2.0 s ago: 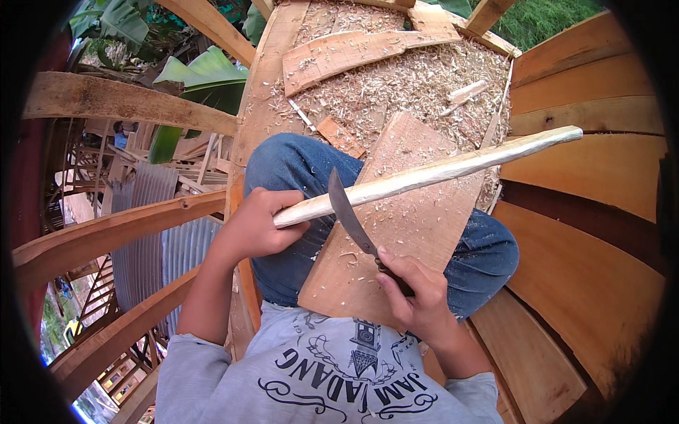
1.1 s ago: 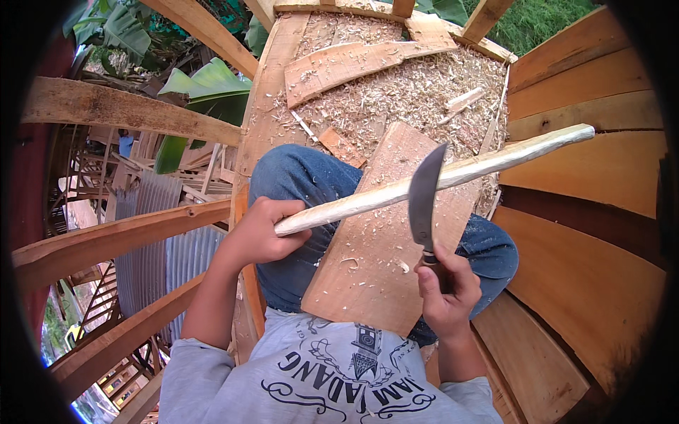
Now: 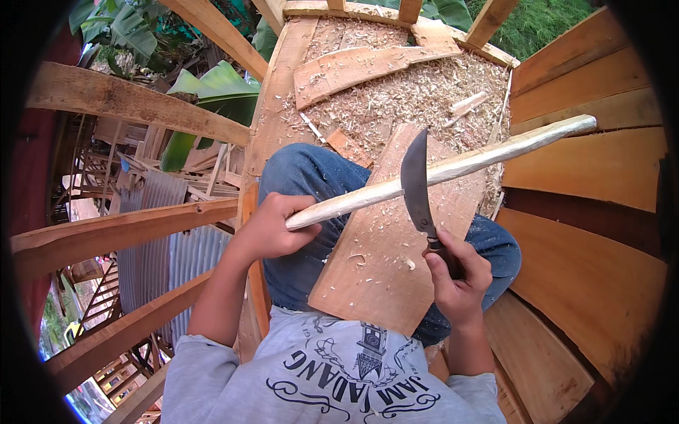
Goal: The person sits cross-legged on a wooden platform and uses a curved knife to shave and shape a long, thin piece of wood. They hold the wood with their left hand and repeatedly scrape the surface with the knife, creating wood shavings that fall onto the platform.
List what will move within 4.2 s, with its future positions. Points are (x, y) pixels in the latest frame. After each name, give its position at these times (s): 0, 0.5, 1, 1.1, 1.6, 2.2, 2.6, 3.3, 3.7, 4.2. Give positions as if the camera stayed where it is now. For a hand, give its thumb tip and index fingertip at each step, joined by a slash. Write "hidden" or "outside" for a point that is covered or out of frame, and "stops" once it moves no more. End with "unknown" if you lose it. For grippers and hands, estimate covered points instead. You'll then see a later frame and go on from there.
long thin wooden stick: (443, 172) (437, 171) (440, 173) (440, 173) (438, 170) (424, 127) (498, 161) (543, 189) (539, 188) (539, 194)
curved knife: (420, 210) (424, 201) (475, 196) (474, 195) (406, 218) (446, 222) (461, 254) (497, 243) (511, 240) (471, 256)
left hand: (318, 228)/(308, 224) (318, 230)/(306, 226) (318, 230)/(306, 226) (318, 230)/(306, 225) (318, 229)/(306, 225) (334, 230)/(321, 229) (396, 252)/(382, 250) (424, 295)/(400, 274) (409, 294)/(395, 269) (408, 301)/(394, 278)
right hand: (425, 258)/(436, 229) (428, 251)/(438, 226) (449, 255)/(468, 228) (437, 254)/(453, 227) (417, 261)/(423, 237) (434, 261)/(445, 245) (447, 258)/(456, 269) (488, 261)/(499, 276) (501, 251)/(506, 271) (467, 266)/(490, 269)

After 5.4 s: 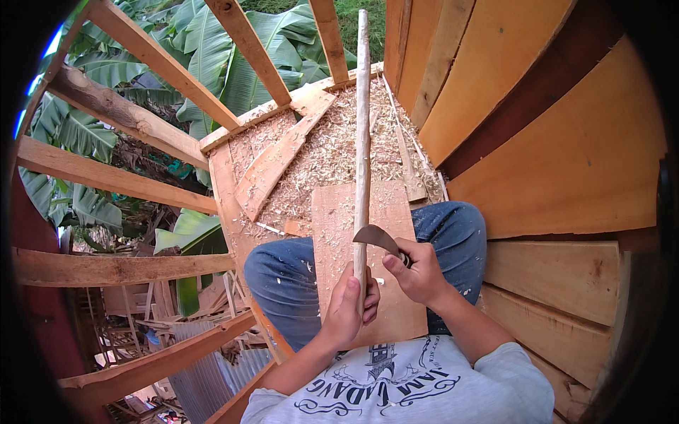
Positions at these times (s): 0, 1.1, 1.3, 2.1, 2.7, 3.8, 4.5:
long thin wooden stick: (363, 159) (325, 199) (320, 252) (374, 204) (397, 197) (389, 183) (385, 189)
curved knife: (384, 241) (469, 228) (475, 245) (420, 249) (428, 197) (380, 277) (387, 263)
left hand: (349, 272)/(371, 285) (287, 227)/(251, 182) (283, 253)/(285, 205) (339, 281)/(333, 280) (381, 302)/(381, 298) (382, 302)/(383, 287) (377, 303)/(379, 278)
right hand: (379, 262)/(387, 259) (447, 276)/(436, 250) (461, 287)/(441, 264) (414, 260)/(423, 259) (420, 218)/(445, 222) (375, 294)/(414, 283) (376, 280)/(423, 254)

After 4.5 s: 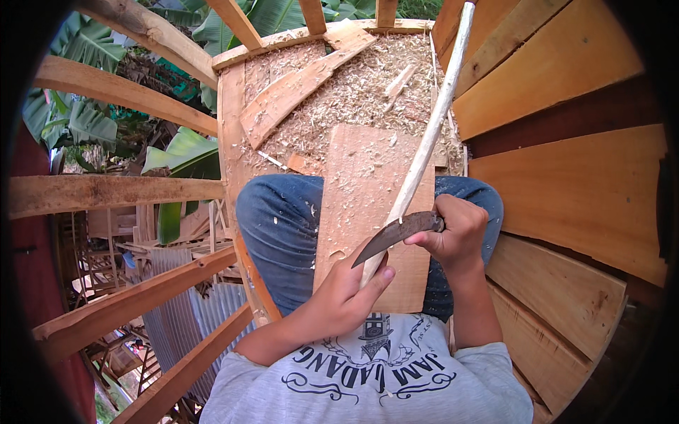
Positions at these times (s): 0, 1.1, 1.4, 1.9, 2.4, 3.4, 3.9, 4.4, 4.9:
long thin wooden stick: (428, 144) (414, 134) (395, 138) (426, 144) (422, 158) (420, 133) (433, 149) (434, 156) (442, 153)
curved knife: (406, 227) (416, 205) (445, 197) (430, 197) (486, 146) (390, 235) (435, 194) (437, 196) (405, 236)
left hand: (390, 271)/(396, 242) (379, 279)/(375, 274) (369, 282)/(361, 281) (381, 285)/(375, 276) (377, 292)/(367, 286) (381, 263)/(366, 248) (386, 272)/(370, 256) (384, 272)/(368, 256) (384, 279)/(371, 261)
right hand: (393, 244)/(446, 226) (408, 208)/(456, 206) (434, 212)/(459, 220) (406, 218)/(457, 208) (485, 150)/(487, 182) (398, 237)/(435, 235) (427, 214)/(449, 216) (422, 220)/(432, 221) (410, 240)/(420, 226)

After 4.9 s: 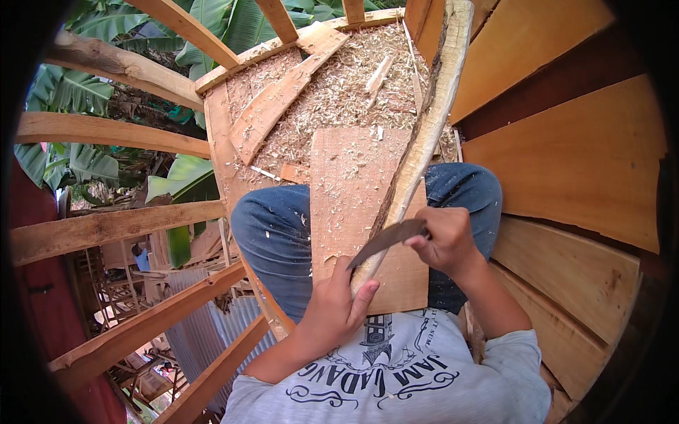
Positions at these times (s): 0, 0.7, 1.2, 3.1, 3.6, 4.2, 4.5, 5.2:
long thin wooden stick: (422, 143) (419, 137) (404, 134) (316, 115) (312, 116) (298, 124) (295, 127) (290, 122)
curved knife: (395, 234) (419, 182) (410, 164) (335, 187) (344, 165) (337, 194) (324, 181) (337, 154)
left hand: (377, 280)/(364, 263) (372, 268)/(354, 252) (362, 263)/(349, 251) (313, 223)/(308, 215) (312, 221)/(307, 217) (300, 215)/(303, 217) (304, 213)/(302, 200) (300, 210)/(304, 212)
right hand: (399, 238)/(411, 221) (402, 213)/(423, 210) (405, 188)/(428, 191) (328, 201)/(371, 185) (339, 158)/(388, 154) (328, 203)/(372, 200) (317, 195)/(363, 177) (340, 139)/(383, 138)

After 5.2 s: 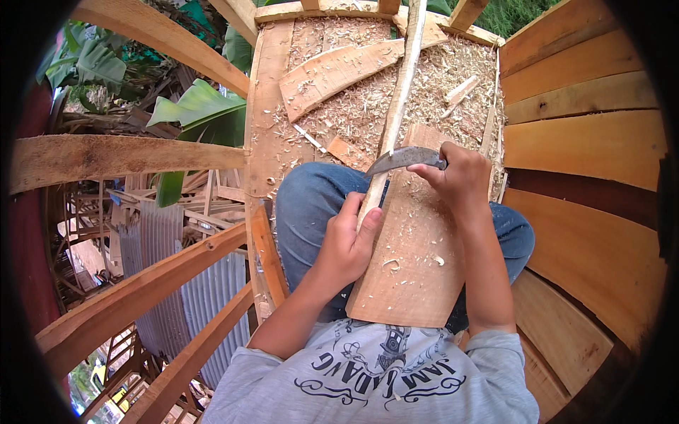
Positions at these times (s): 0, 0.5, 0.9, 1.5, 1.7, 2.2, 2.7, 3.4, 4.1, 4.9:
long thin wooden stick: (398, 108) (365, 135) (436, 136) (518, 170) (522, 171) (497, 208) (476, 152) (485, 163) (477, 162) (485, 161)
curved knife: (416, 157) (527, 198) (479, 215) (468, 253) (480, 243) (571, 192) (453, 241) (439, 262) (442, 253) (435, 261)
left hand: (378, 211)/(372, 210) (364, 211)/(362, 220) (401, 242)/(404, 241) (453, 296)/(444, 295) (463, 299)/(452, 297) (438, 308)/(430, 312) (426, 287)/(421, 281) (425, 288)/(429, 271) (425, 287)/(425, 274) (424, 282)/(422, 270)
right hand: (432, 147)/(463, 160) (532, 201)/(531, 226) (467, 233)/(477, 234) (464, 267)/(496, 259) (470, 260)/(507, 254) (569, 199)/(548, 218) (443, 261)/(480, 251) (435, 279)/(468, 267) (444, 268)/(472, 262) (442, 273)/(468, 269)

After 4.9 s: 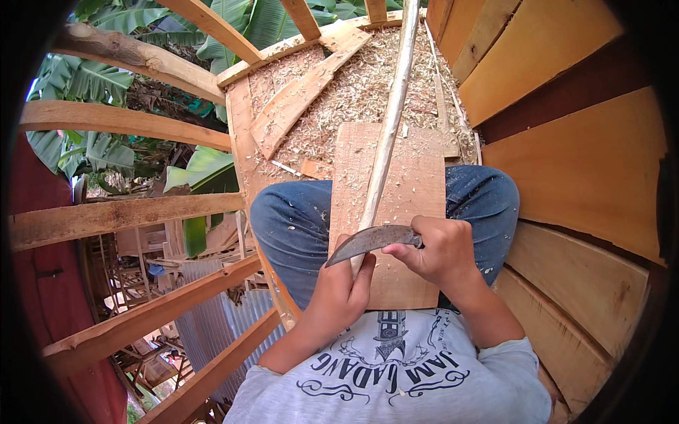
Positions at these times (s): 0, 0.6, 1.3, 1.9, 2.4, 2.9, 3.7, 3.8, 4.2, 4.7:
long thin wooden stick: (390, 127) (397, 136) (411, 139) (431, 144) (429, 137) (421, 139) (427, 133) (440, 133) (411, 135) (401, 130)
curved knife: (382, 235) (418, 180) (389, 218) (379, 247) (383, 229) (417, 179) (432, 155) (386, 239) (423, 145) (412, 144)
left hand: (369, 256)/(365, 245) (376, 267)/(369, 257) (367, 271)/(360, 253) (364, 273)/(362, 255) (361, 272)/(358, 255) (363, 272)/(360, 256) (371, 270)/(371, 257) (373, 268)/(374, 258) (367, 261)/(365, 252) (360, 260)/(359, 251)
right hand: (386, 244)/(430, 236) (410, 199)/(449, 203) (407, 209)/(433, 198) (402, 219)/(427, 213) (396, 225)/(424, 217) (408, 211)/(432, 200) (421, 186)/(441, 183) (402, 223)/(424, 209) (411, 182)/(435, 179) (396, 186)/(417, 182)

